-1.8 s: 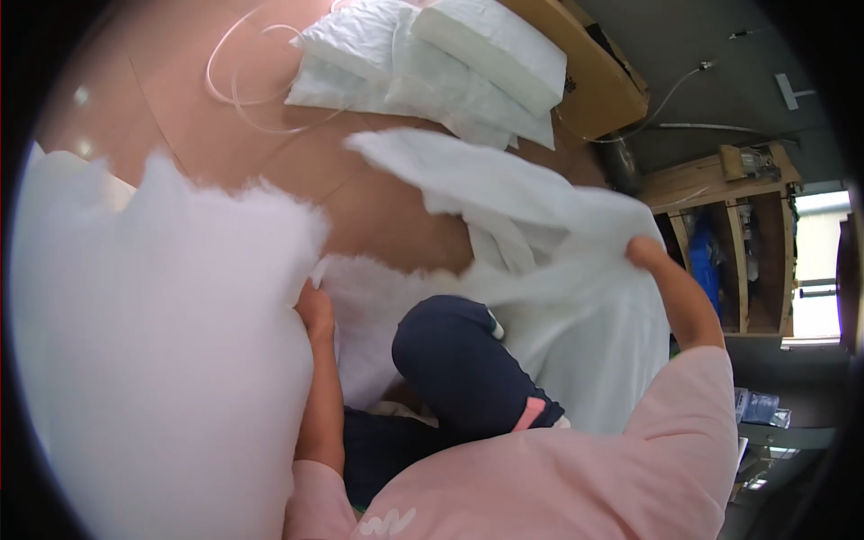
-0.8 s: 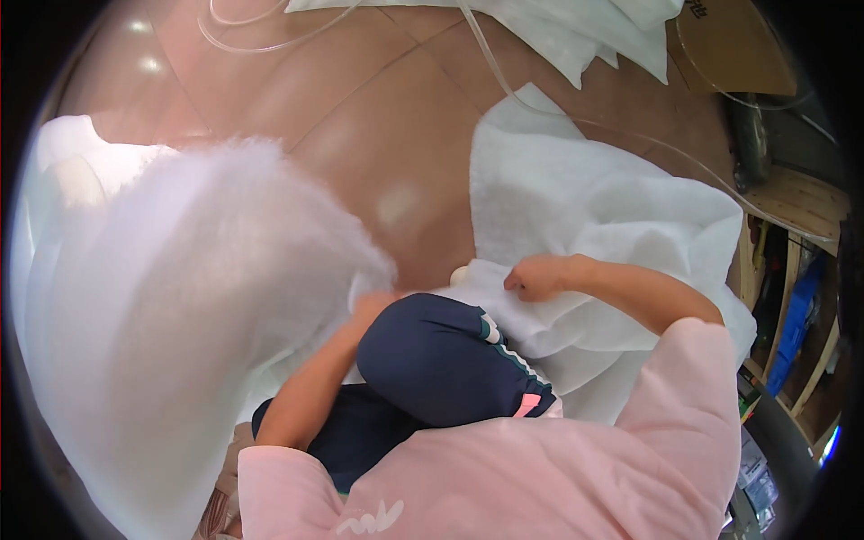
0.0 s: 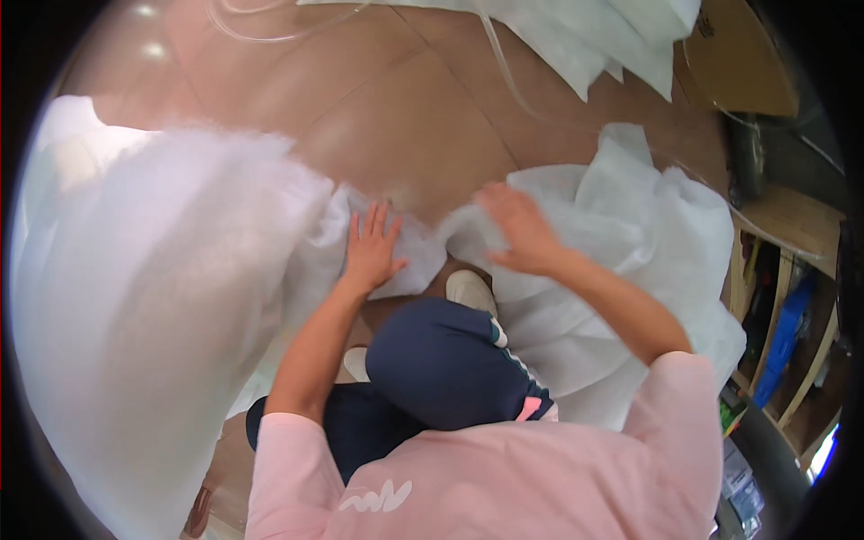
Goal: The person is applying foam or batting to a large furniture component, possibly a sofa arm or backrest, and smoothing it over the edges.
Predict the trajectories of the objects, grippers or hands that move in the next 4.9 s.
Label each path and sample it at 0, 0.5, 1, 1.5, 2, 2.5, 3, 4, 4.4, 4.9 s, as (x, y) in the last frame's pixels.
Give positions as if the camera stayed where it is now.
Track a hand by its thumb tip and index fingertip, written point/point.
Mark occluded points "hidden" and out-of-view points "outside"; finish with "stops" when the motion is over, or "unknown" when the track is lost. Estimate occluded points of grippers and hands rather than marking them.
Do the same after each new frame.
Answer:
torn white batting sheet: (182, 290) (161, 314) (110, 399) (105, 411) (108, 362) (111, 370) (179, 362) (202, 334) (241, 367) (215, 350)
loose white batting roll: (628, 270) (618, 256) (602, 249) stops
left hand: (397, 236)/(396, 221) (336, 245)/(331, 236) unknown
right hand: (495, 250)/(485, 198) (580, 259)/(580, 240) (167, 163)/(173, 183) (103, 199)/(106, 207) (229, 259)/(251, 252) (163, 309)/(200, 299) (254, 251)/(273, 224) (271, 204)/(279, 194) (327, 248)/(337, 243) (265, 235)/(263, 224)

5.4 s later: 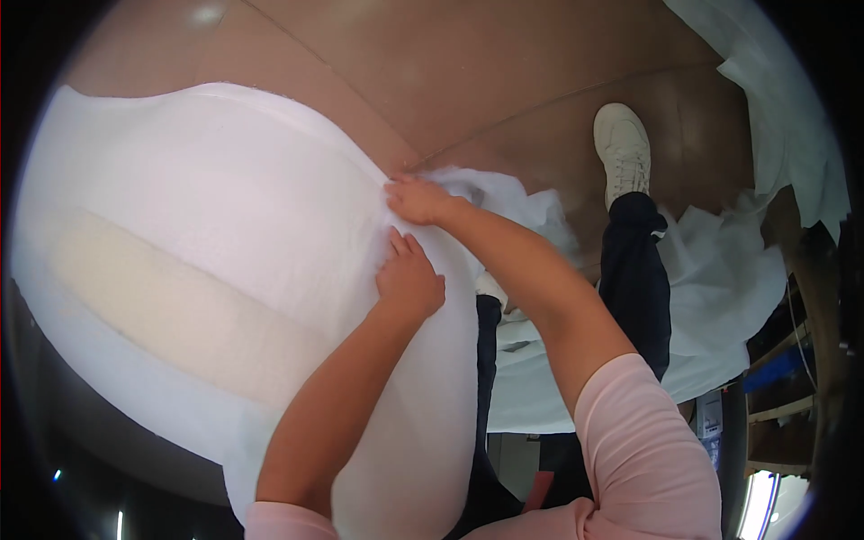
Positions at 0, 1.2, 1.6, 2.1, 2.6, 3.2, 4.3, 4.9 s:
torn white batting sheet: (412, 378) (403, 406) (394, 399) (384, 392) (389, 390) (378, 408) (396, 408) (408, 393)
left hand: (435, 272)/(404, 237) (413, 267)/(409, 234) (385, 237)/(379, 229) (333, 288)/(340, 280) (350, 277)/(352, 271) (304, 369)/(294, 359) (316, 413)/(334, 408) (319, 404)/(336, 404)
right hand: (392, 198)/(390, 185) (414, 251)/(405, 231) (384, 257)/(387, 218) (390, 235)/(389, 220) (441, 251)/(458, 230) (374, 290)/(378, 264) (397, 253)/(396, 243) (397, 218)/(395, 212)

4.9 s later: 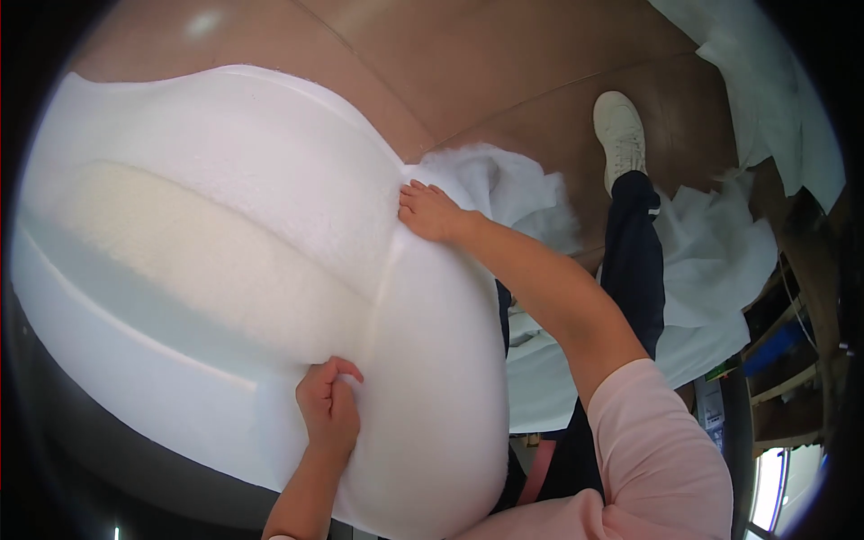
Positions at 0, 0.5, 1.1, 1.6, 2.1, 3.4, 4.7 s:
torn white batting sheet: (425, 371) (424, 371) (408, 408) (407, 422) (386, 444) (347, 497) (383, 507)
left hand: (336, 382)/(355, 382) (338, 369)/(356, 371) (340, 360)/(355, 357) (354, 350)/(342, 369) (356, 418)/(334, 383) (235, 479)/(234, 467) (323, 520)/(312, 520)
right hand: (404, 204)/(400, 201) (405, 202)/(403, 200) (400, 298)/(393, 287) (397, 335)/(386, 321) (412, 372)/(402, 350) (476, 487)/(476, 465) (540, 446)/(521, 446)

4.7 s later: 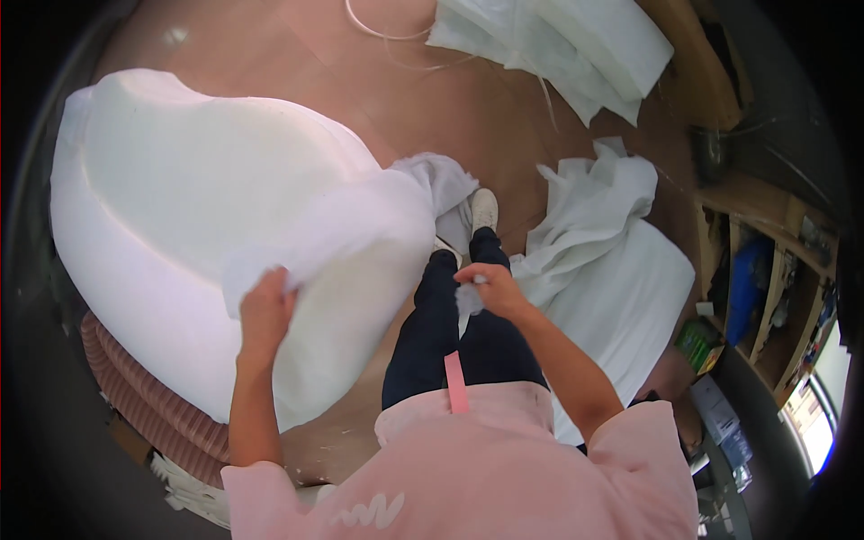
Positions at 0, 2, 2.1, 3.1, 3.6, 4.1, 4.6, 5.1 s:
torn white batting sheet: (344, 277) (318, 285) (316, 286) (328, 287) (316, 284) (332, 242) (327, 238) (333, 246)
small white batting scrap: (468, 297) hidden hidden hidden hidden (453, 237) (440, 270) (428, 206)
left hand: (292, 288)/(285, 275) (357, 245)/(352, 258) (361, 253)/(355, 266) (407, 315)/(390, 322) (354, 330)/(356, 320) (308, 227)/(307, 218) (399, 269)/(393, 262) (299, 261)/(279, 254)
right hand: (476, 282)/(458, 275) (362, 231)/(357, 204) (363, 234)/(357, 206) (362, 239)/(366, 203) (395, 253)/(373, 219) (415, 217)/(414, 218) (397, 244)/(407, 228) (333, 168)/(340, 181)

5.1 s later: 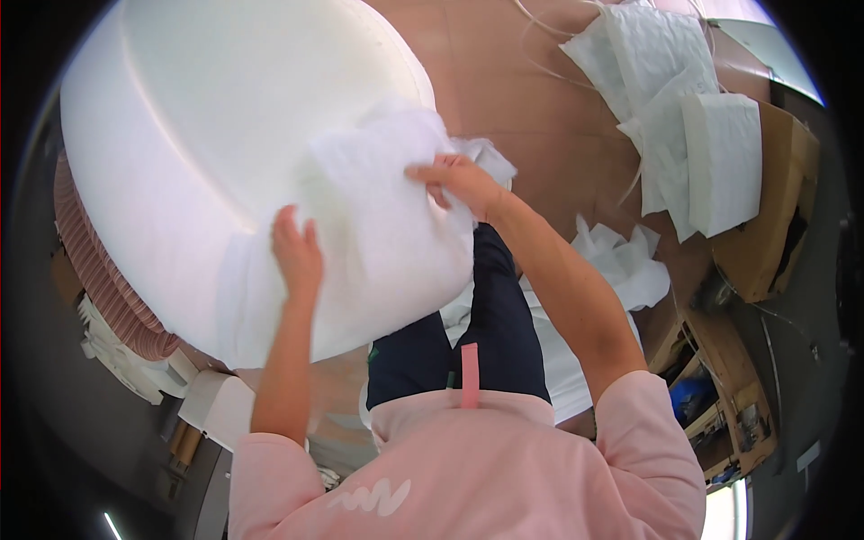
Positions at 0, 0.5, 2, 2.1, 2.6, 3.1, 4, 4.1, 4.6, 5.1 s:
torn white batting sheet: (371, 236) (382, 217) (325, 277) (312, 287) (255, 323) (250, 327) (200, 314) (204, 308) (246, 309) (282, 290)
small white batting scrap: (485, 251) (514, 186) hidden hidden hidden (381, 358) hidden hidden hidden hidden
left hand: (323, 224)/(304, 206) (283, 173)/(274, 167) (374, 237)/(366, 224) (336, 243)/(332, 234) (229, 303)/(218, 304) (217, 332)/(210, 330) (206, 318)/(212, 316) (206, 312)/(212, 309) (219, 321)/(212, 310) (255, 290)/(259, 281)
right hand: (418, 162)/(415, 176) (484, 142)/(481, 139) (564, 214)/(571, 220) (580, 231)/(585, 237) (477, 276)/(485, 274) (341, 325)/(350, 313) (196, 321)/(197, 321) (193, 315)/(194, 314) (275, 343)/(283, 334) (262, 337)/(269, 328)

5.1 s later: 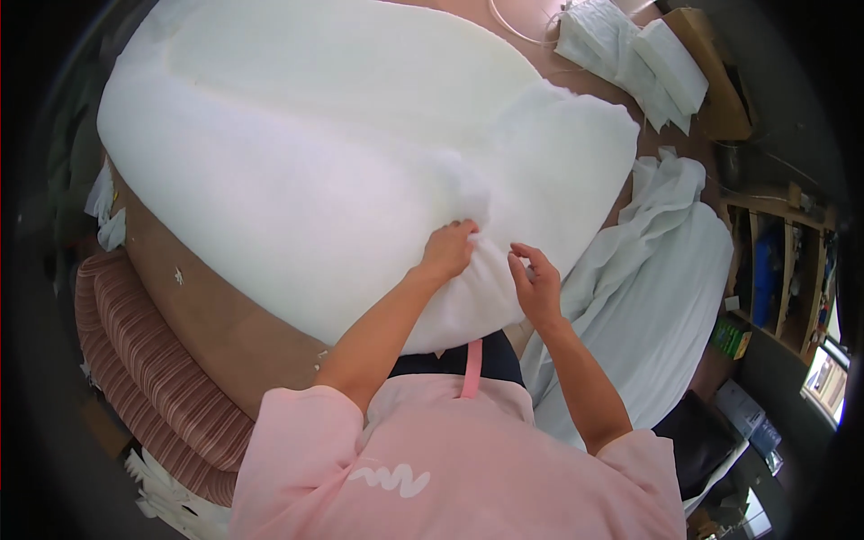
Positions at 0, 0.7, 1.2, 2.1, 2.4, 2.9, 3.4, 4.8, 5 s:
torn white batting sheet: (506, 216) (501, 226) (500, 243) (485, 265) (474, 260) (489, 271) (489, 267) (492, 262) (493, 259)
left hand: (469, 237)/(470, 227) (409, 255)/(408, 239) (400, 228)/(399, 228) (376, 224)/(367, 215) (354, 205)/(356, 203) (379, 214)/(379, 208) (402, 231)/(394, 233) (389, 222)/(379, 223) (397, 231)/(389, 234)
right hand: (512, 259)/(515, 247) (441, 200)/(453, 200) (461, 205)/(472, 203) (414, 228)/(423, 227) (415, 225)/(423, 225) (429, 230)/(432, 229) (413, 229)/(414, 235) (410, 212)/(416, 218) (461, 192)/(473, 196)

